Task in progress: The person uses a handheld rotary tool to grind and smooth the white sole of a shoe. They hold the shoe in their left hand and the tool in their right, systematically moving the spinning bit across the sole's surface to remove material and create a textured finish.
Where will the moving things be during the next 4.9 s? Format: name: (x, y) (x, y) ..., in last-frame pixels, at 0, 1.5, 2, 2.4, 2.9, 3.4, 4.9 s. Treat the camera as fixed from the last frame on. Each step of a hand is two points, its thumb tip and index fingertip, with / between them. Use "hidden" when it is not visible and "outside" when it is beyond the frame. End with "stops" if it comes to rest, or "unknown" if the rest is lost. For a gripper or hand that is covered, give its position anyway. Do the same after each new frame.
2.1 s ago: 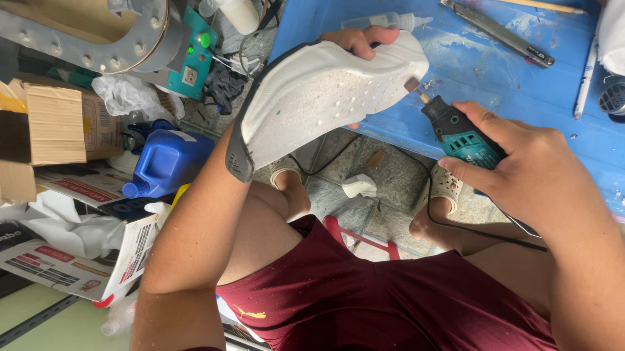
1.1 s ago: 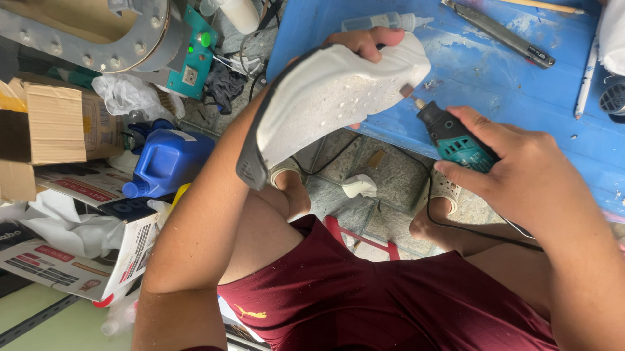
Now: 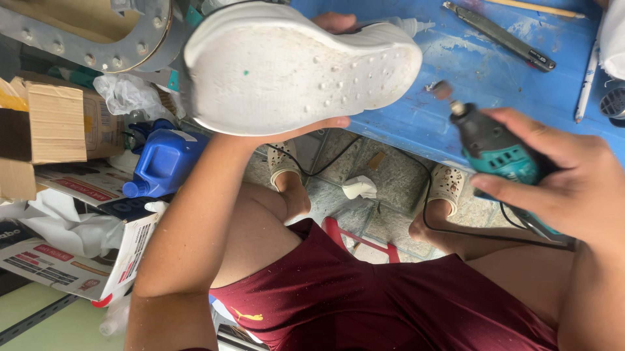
white-soled shoe: (298, 73) (360, 84) (364, 94) (366, 100) (360, 103) stops
teal and black rotary tool: (506, 164) (514, 169) (488, 178) (486, 173) (481, 172) (480, 167) (467, 170)
left hand: (350, 127)/(337, 45) (283, 115)/(260, 52) (301, 122)/(284, 99) (326, 132)/(307, 100) (319, 136)/(302, 111) (318, 140)/(296, 118) (321, 142)/(296, 123)
right hand: (475, 185)/(487, 115) (487, 192)/(507, 119) (465, 201)/(474, 136) (454, 184)/(478, 123) (450, 180)/(473, 121) (450, 177)/(476, 119) (442, 183)/(463, 128)

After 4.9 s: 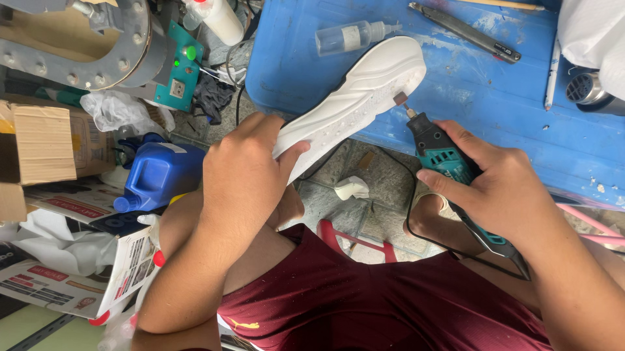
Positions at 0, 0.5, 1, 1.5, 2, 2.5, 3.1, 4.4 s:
teal and black rotary tool: (449, 166) (434, 174) (438, 169) (433, 174) (437, 173) (431, 176) (423, 179) (412, 184)
right hand: (426, 180)/(443, 126) (412, 190)/(425, 132) (415, 183)/(428, 125) (411, 189)/(424, 134) (416, 188)/(430, 133) (408, 195)/(418, 137) (404, 196)/(413, 136) (394, 200)/(398, 143)

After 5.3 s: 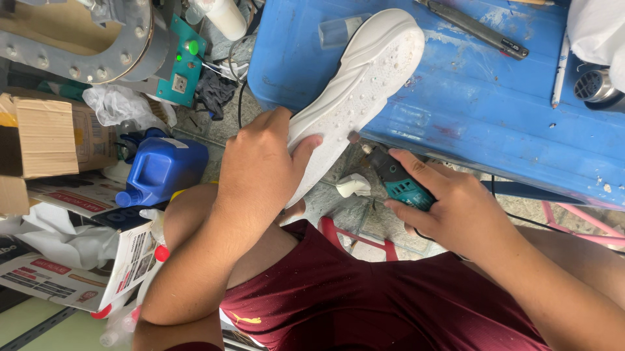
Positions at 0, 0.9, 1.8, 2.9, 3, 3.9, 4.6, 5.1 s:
white-soled shoe: (344, 104) (345, 103) (349, 101) (348, 102) (346, 102) (346, 100) (348, 99) (356, 92)
teal and black rotary tool: (410, 190) (415, 184) (419, 180) (408, 195) (412, 189) (416, 185) (416, 189) (495, 180)
left hand: (318, 139)/(286, 135) (318, 140)/(287, 134) (319, 140)/(289, 135) (319, 138)/(289, 136) (320, 138)/(288, 136) (320, 138)/(288, 136) (321, 138)/(290, 133) (311, 134)/(316, 105)
right hand: (392, 213)/(394, 152) (397, 205)/(398, 143) (404, 200)/(405, 141) (393, 216)/(389, 156) (394, 211)/(395, 152) (394, 201)/(396, 141) (397, 209)/(399, 148) (475, 204)/(486, 131)

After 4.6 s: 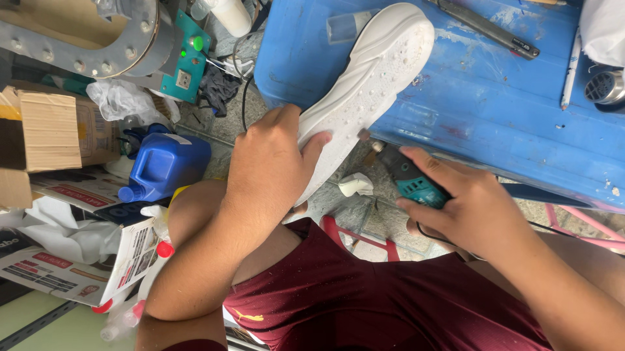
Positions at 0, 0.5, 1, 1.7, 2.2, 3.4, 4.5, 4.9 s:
white-soled shoe: (354, 98) (362, 91) (358, 100) (361, 123) (379, 86) (398, 95) stops
teal and black rotary tool: (422, 189) (502, 181) (503, 179) (489, 175) (474, 187) (443, 183) (436, 192) (441, 185)
left hand: (327, 136)/(296, 131) (317, 132)/(322, 103) (312, 140)/(343, 102) (336, 135)/(375, 125) (376, 77)/(394, 88) (425, 81)/(409, 111) (422, 85)/(408, 105) (423, 83)/(409, 101)
right hand: (401, 209)/(405, 148) (481, 205)/(494, 131) (471, 196)/(493, 150) (465, 193)/(481, 145) (446, 201)/(469, 145) (419, 196)/(435, 142) (412, 203)/(421, 149) (418, 196)/(432, 144)

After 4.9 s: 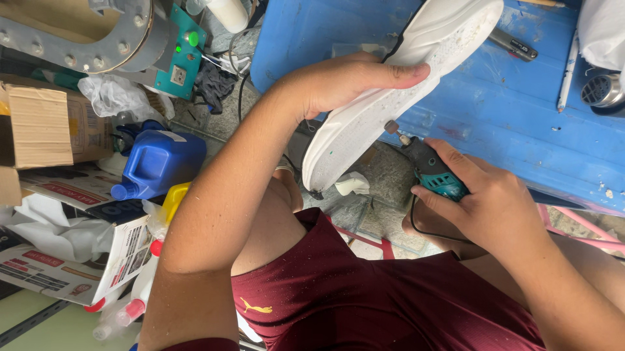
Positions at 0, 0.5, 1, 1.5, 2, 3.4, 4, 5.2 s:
white-soled shoe: (397, 88) (400, 90) (401, 90) (402, 90) (401, 90) (393, 80) (410, 75) (414, 73)
teal and black rotary tool: (440, 181) (436, 187) (430, 192) (438, 187) (433, 191) (480, 185) (457, 177) (447, 181)
left hand: (425, 77)/(409, 97) (427, 80)/(408, 99) (433, 82)/(416, 96) (434, 84)/(421, 91) (438, 84)/(416, 97) (402, 58)/(414, 28) (428, 68)/(436, 30) (432, 70)/(437, 36)
right hand: (417, 193)/(431, 140) (412, 198)/(423, 144) (406, 205)/(414, 149) (416, 197)/(425, 145) (412, 204)/(419, 151) (452, 199)/(471, 140) (432, 187)/(449, 133) (426, 192)/(437, 139)

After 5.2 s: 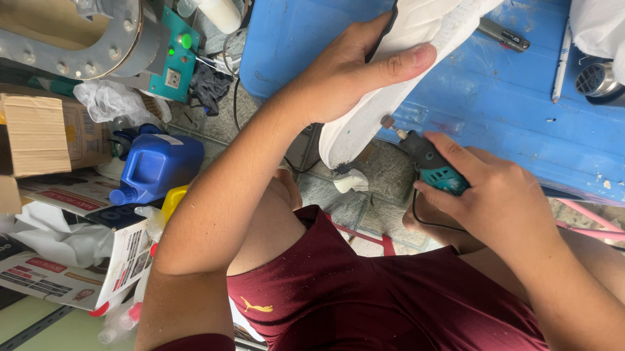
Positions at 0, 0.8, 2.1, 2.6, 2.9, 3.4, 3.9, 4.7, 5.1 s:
white-soled shoe: (403, 68) (401, 65) (396, 63) (396, 61) (395, 60) (394, 60) (394, 60) (389, 62) (388, 63)
teal and black rotary tool: (441, 176) (449, 170) (436, 181) (430, 186) (429, 188) (435, 179) (440, 180) (424, 194) (423, 194)
left hand: (419, 64)/(425, 29) (416, 57)/(427, 25) (416, 50)/(419, 22) (416, 47)/(419, 18) (414, 48)/(418, 15) (414, 45)/(420, 13) stops
right hand: (421, 187)/(430, 134) (427, 178)/(438, 125) (417, 192)/(422, 140) (411, 201)/(413, 148) (408, 203)/(410, 149) (417, 192)/(421, 139) (420, 193)/(426, 140) (402, 219)/(407, 159) (401, 218)/(408, 159)

